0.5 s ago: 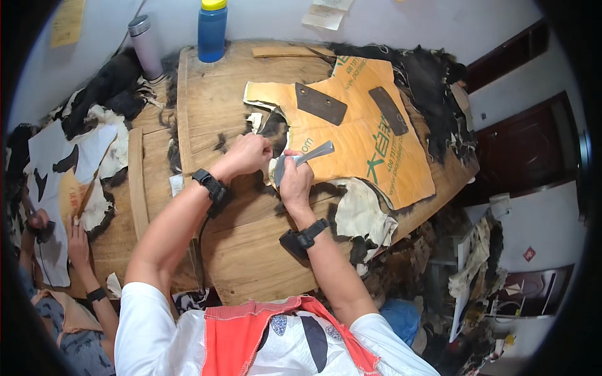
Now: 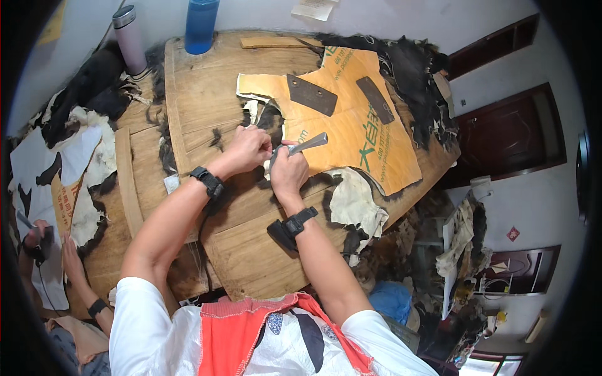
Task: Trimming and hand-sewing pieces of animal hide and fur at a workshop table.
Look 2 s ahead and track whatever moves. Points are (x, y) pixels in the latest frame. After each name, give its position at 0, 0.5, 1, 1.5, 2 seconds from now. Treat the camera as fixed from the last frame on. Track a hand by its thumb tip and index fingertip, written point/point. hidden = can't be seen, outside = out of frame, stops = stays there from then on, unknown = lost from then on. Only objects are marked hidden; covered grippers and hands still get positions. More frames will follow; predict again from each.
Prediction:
metal fur-cutting knife: (296, 149) (277, 172) (282, 155) (264, 153) (358, 133)
small black-and-white fur scrap: (266, 165) (230, 150) (218, 152) stops
left hand: (267, 154)/(265, 151) (227, 135)/(224, 135) (251, 169)/(247, 170) (248, 169)/(244, 170) (246, 193)/(235, 173)
right hand: (285, 148)/(282, 147) (272, 172)/(267, 169) (272, 161)/(265, 159) (260, 159)/(256, 155) (348, 147)/(328, 141)

